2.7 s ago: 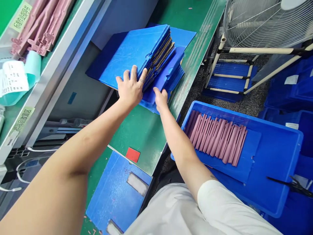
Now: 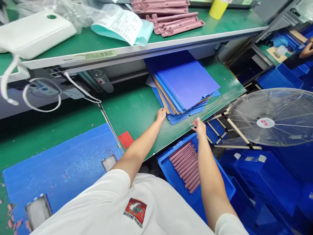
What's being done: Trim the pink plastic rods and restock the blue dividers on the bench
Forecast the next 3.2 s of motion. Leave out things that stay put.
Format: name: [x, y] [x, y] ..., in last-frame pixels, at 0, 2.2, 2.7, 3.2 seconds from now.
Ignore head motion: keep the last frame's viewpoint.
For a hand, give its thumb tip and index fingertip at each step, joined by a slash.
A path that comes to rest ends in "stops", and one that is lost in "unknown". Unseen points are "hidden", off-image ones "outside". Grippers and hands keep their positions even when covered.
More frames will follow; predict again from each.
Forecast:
left hand: [167, 106]/[167, 109] [146, 93]/[144, 93] [165, 137]/[160, 125] [172, 136]/[162, 124]
right hand: [197, 119]/[195, 122] [195, 127]/[189, 123] [174, 141]/[177, 134] [172, 190]/[170, 183]

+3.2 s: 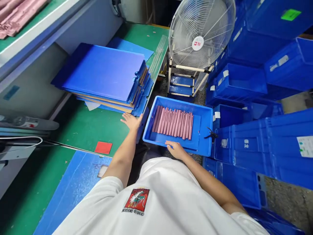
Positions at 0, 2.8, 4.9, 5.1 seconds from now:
left hand: [141, 114]/[125, 113] [122, 110]/[120, 107] [168, 213]/[172, 211] unknown
right hand: [168, 146]/[163, 144] [150, 63]/[154, 74] outside outside

